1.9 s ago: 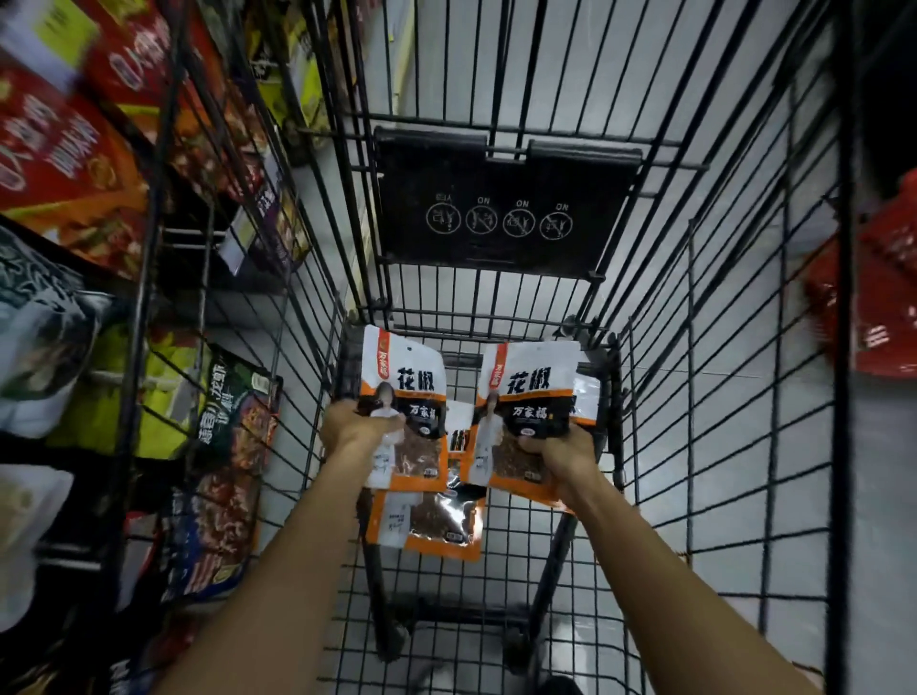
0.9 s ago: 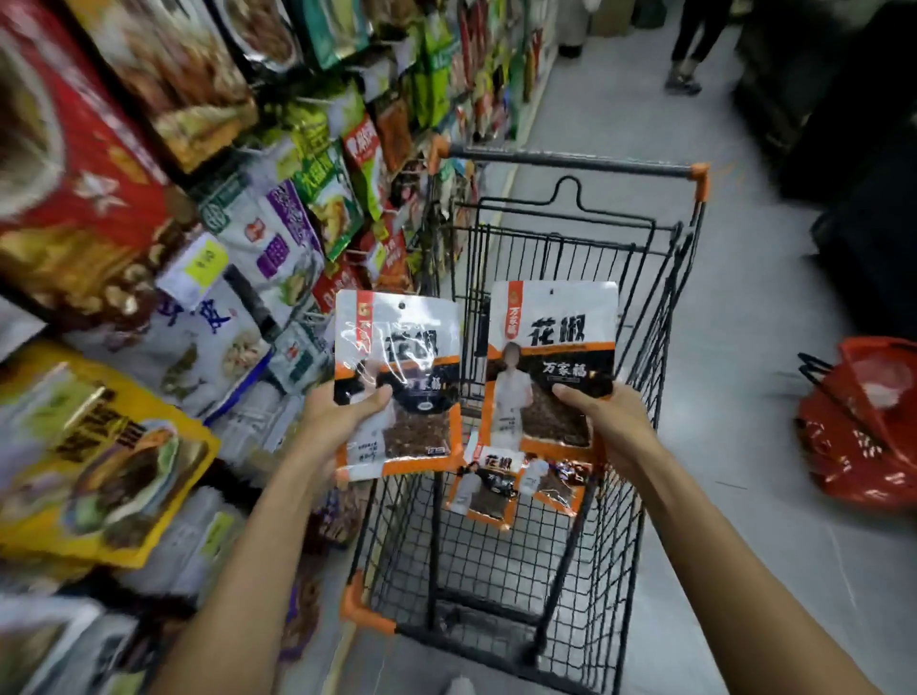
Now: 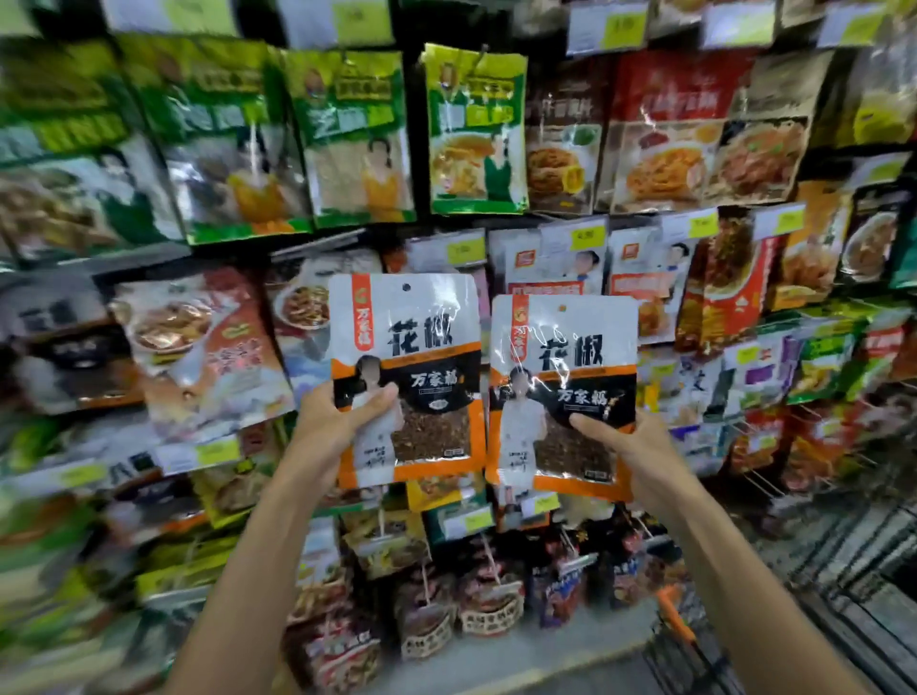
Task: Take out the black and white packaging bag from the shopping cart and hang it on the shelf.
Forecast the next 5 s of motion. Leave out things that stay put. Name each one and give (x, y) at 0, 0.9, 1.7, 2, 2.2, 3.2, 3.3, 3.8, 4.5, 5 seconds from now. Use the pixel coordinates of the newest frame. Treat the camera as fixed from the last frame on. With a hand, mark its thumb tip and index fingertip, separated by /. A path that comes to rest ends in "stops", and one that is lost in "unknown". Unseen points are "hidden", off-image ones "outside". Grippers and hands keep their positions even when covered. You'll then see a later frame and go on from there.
black and white Sichuan pepper bag: (407, 377) outside outside outside outside outside outside outside (49, 352) (49, 342)
black and white Sichuan pepper bag: (563, 394) outside (15, 369) (36, 369) (46, 370) hidden hidden hidden hidden hidden
left hand: (397, 394)/(389, 376) outside outside outside outside outside outside outside outside outside
right hand: (569, 416)/(573, 399) outside/(11, 429) outside/(41, 353) (12, 371)/(72, 356) (10, 370)/(105, 352) outside/(8, 388) (12, 387)/(35, 389) (29, 367)/(41, 367) (78, 342)/(113, 347) (89, 369)/(129, 360)

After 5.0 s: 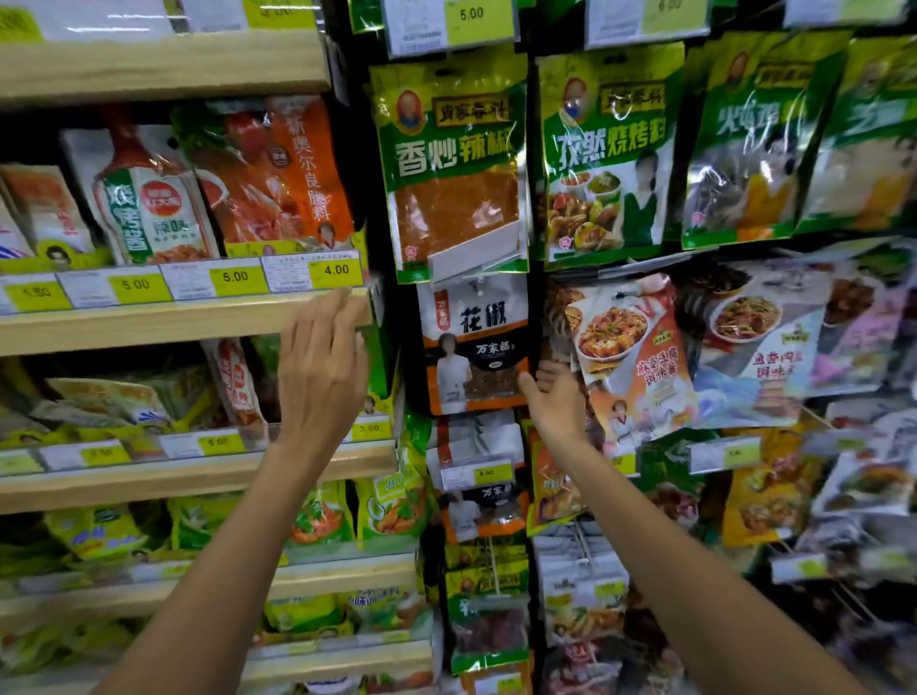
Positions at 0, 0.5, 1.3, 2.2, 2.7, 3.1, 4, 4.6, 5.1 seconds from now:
black and white Sichuan pepper bag: hidden hidden outside outside outside outside outside outside (690, 465)
black and white Sichuan pepper bag: hidden hidden outside outside outside outside outside outside (807, 447)
left hand: (349, 329)/(351, 297) (676, 531)/(688, 547) outside outside outside outside outside outside (689, 494)/(577, 449)
right hand: (523, 371)/(538, 364) (861, 639)/(836, 642) outside outside outside outside outside outside (864, 507)/(848, 474)

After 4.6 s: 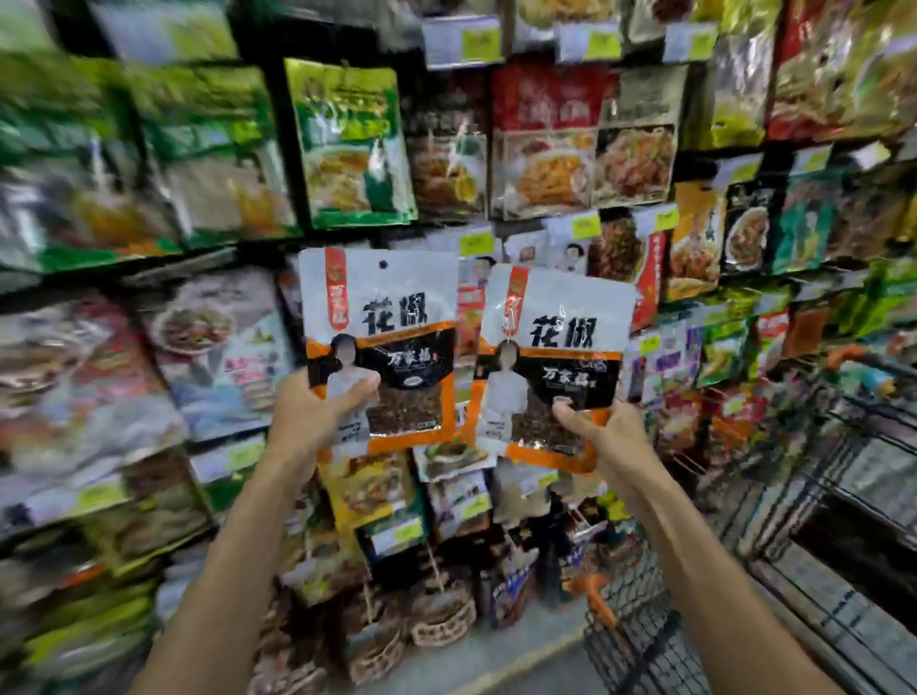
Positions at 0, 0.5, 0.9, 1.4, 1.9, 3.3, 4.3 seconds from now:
black and white Sichuan pepper bag: (380, 351) outside outside outside outside outside outside
black and white Sichuan pepper bag: (549, 367) (77, 464) outside outside outside hidden hidden
left hand: (380, 372)/(354, 368) outside outside outside outside outside outside
right hand: (547, 405)/(551, 396) (46, 521)/(69, 488) outside outside outside outside outside

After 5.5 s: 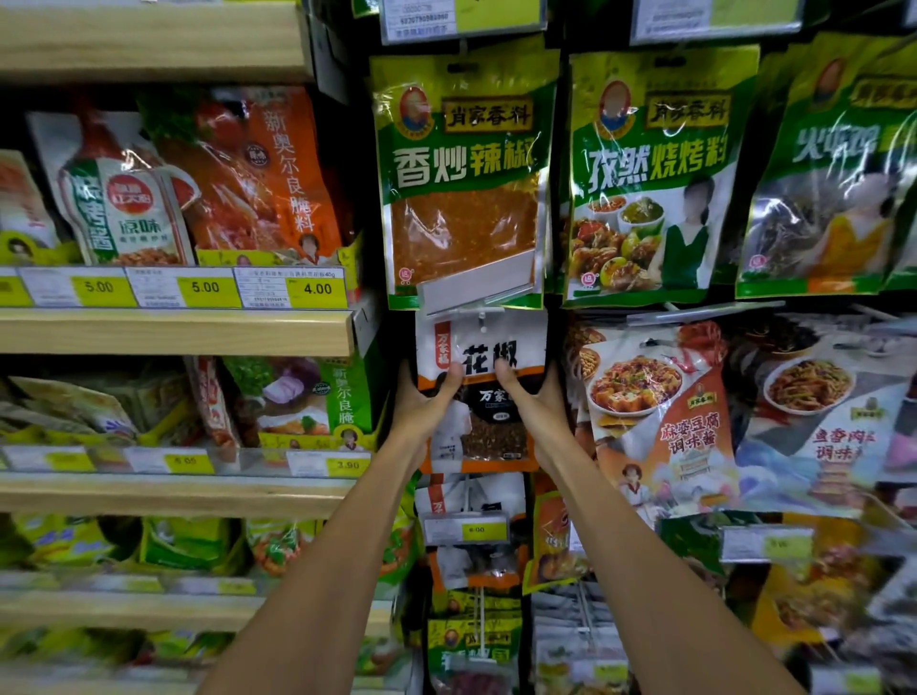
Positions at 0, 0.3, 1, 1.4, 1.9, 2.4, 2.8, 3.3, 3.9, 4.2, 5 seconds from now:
black and white Sichuan pepper bag: (481, 390) (481, 399) (463, 398) stops
red and white mapo tofu sauce pouch: (659, 420) (659, 420) (659, 420) (649, 414) (625, 415) (635, 412) (631, 401) (627, 399) (641, 407) stops
left hand: (464, 357)/(420, 347) (462, 371)/(412, 355) (456, 419)/(434, 394) (624, 441)/(573, 387) (610, 444)/(573, 411) (623, 433)/(570, 384) (620, 420)/(573, 371) (619, 447)/(563, 392) (630, 455)/(577, 420) (613, 454)/(564, 418) outside
right hand: (493, 361)/(534, 343) (495, 374)/(544, 353) (552, 430)/(565, 404) (684, 433)/(730, 405) (652, 438)/(688, 418) (646, 431)/(681, 392) (635, 418)/(679, 384) (635, 415)/(688, 387) (667, 429)/(725, 390) (725, 437)/(734, 413) outside

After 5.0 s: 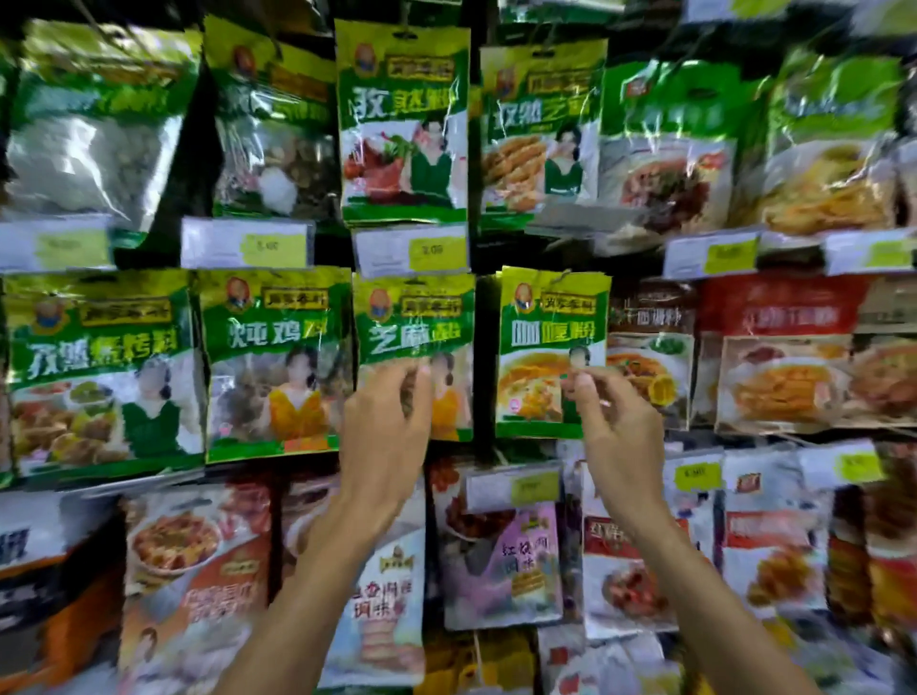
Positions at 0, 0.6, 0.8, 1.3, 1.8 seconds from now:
left hand: (427, 363)/(436, 375) (534, 355)/(483, 337) (538, 354)/(484, 338) (551, 393)/(485, 350) (532, 381)/(484, 337)
right hand: (579, 377)/(563, 371) (567, 341)/(581, 337) (562, 340)/(561, 328) (544, 396)/(566, 336) (571, 381)/(597, 343)

